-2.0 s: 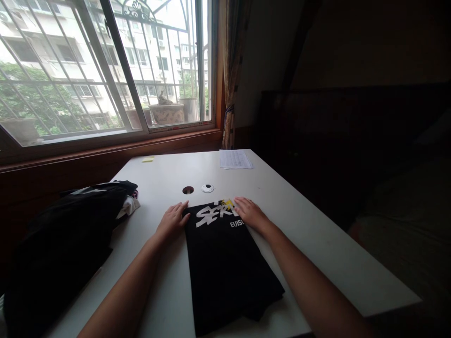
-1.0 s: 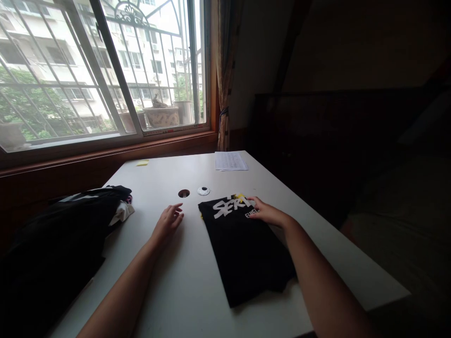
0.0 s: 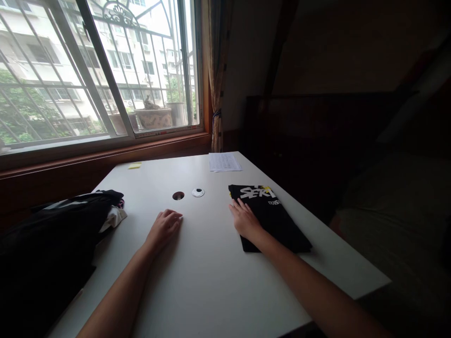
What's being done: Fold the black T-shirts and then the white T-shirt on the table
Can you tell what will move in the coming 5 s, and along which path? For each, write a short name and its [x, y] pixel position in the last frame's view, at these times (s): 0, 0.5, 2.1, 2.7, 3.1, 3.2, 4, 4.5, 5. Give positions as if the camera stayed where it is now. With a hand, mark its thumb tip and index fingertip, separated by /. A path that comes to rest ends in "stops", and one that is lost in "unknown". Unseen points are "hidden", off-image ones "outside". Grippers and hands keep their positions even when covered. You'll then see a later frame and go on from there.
black T-shirt with white and yellow print: [271, 216] [290, 217] [296, 214] stops
black Nike T-shirt: [53, 246] [53, 246] [40, 265] [86, 276] [117, 287] [119, 286] [213, 269] [219, 263] [203, 274]
left hand: [179, 220]/[183, 217] [180, 221]/[184, 219] [45, 229]/[31, 228] [193, 263]/[196, 266] [179, 258]/[185, 247] [153, 239]/[152, 225] [237, 300]/[256, 268] [150, 248]/[150, 226] [144, 244]/[146, 246]
right hand: [237, 215]/[229, 206] [265, 217]/[252, 207] [268, 221]/[263, 221] [266, 223]/[261, 223] [266, 224]/[261, 225] [266, 224]/[261, 224] [266, 225]/[260, 225] [264, 228]/[262, 232] [211, 272]/[204, 261]

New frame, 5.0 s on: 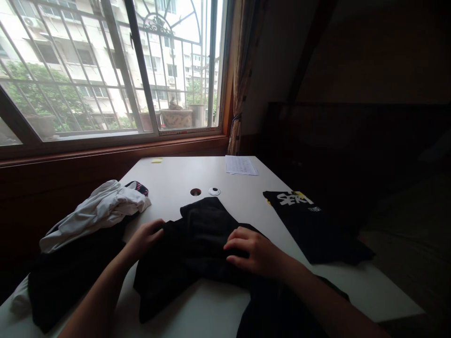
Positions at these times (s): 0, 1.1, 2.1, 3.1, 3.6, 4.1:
black Nike T-shirt: [225, 261] [237, 269] [234, 262] [237, 279] [234, 248] [228, 218]
left hand: [168, 229]/[169, 231] [198, 242]/[196, 217] [167, 215]/[171, 217] [189, 262]/[193, 225] [162, 214]/[161, 200] [147, 189]/[148, 179]
right hand: [230, 263]/[223, 252] [238, 217]/[228, 221] [244, 225]/[243, 203] [252, 278]/[241, 261] [298, 211]/[286, 208] [294, 193]/[290, 173]

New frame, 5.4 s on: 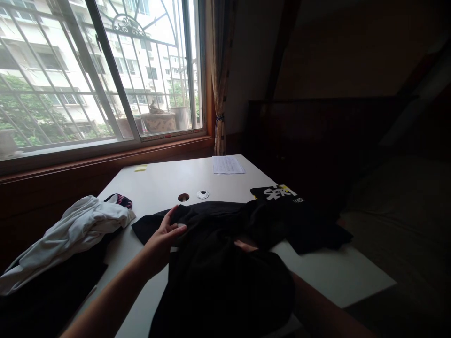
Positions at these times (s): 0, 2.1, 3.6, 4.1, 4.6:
black Nike T-shirt: [222, 258] [186, 256] [208, 237] [202, 236] [201, 238]

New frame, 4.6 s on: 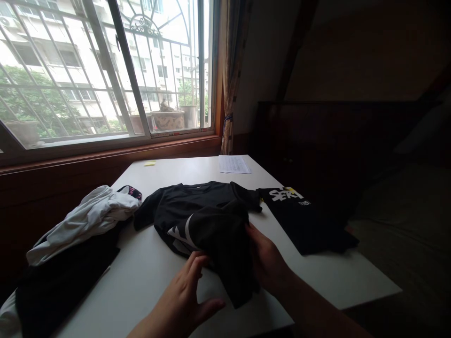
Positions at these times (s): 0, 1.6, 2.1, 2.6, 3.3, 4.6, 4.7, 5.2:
black Nike T-shirt: [208, 230] [208, 246] [207, 262] [207, 262] [210, 266] [208, 257] [209, 259] [210, 261]
right hand: [244, 221]/[232, 215] [263, 238]/[263, 225] [355, 286]/[356, 294] [271, 266]/[266, 261] [268, 239]/[268, 244] [269, 194]/[270, 196] [273, 198]/[275, 200] [245, 197]/[246, 196]

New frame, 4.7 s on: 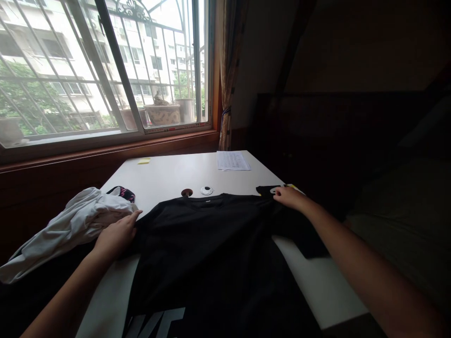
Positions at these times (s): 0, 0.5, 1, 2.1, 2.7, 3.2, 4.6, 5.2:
left hand: [135, 227]/[140, 212] [168, 202]/[167, 199] [176, 199]/[175, 198] [126, 206]/[136, 197] [186, 209]/[183, 199] [180, 213]/[176, 201] [177, 195]/[176, 196] [182, 199]/[182, 194]
right hand: [275, 197]/[277, 199] [245, 196]/[246, 195] [225, 193]/[227, 191] [225, 191]/[226, 190] [204, 206]/[207, 195] [217, 205]/[218, 194] [213, 193]/[211, 193] [217, 202]/[213, 195]

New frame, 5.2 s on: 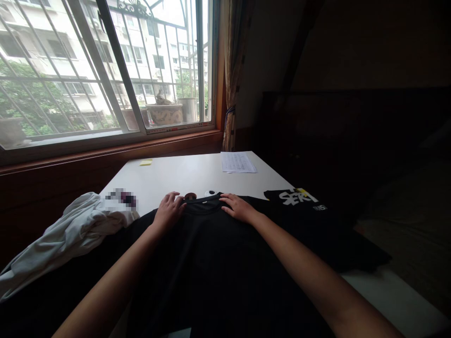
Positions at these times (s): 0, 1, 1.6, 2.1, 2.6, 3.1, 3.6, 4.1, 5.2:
black Nike T-shirt: [206, 274] [206, 268] [205, 258] [203, 253] [203, 251] [206, 254] stops
left hand: [185, 205]/[185, 199] [181, 211]/[179, 201] [181, 203]/[178, 193] [180, 201]/[179, 190] [179, 198]/[180, 188] [176, 207]/[181, 198] [150, 225]/[155, 215] [154, 238]/[158, 221] [141, 304]/[141, 270]
right hand: [223, 208]/[218, 201] [223, 207]/[221, 196] [219, 198]/[218, 188] unknown

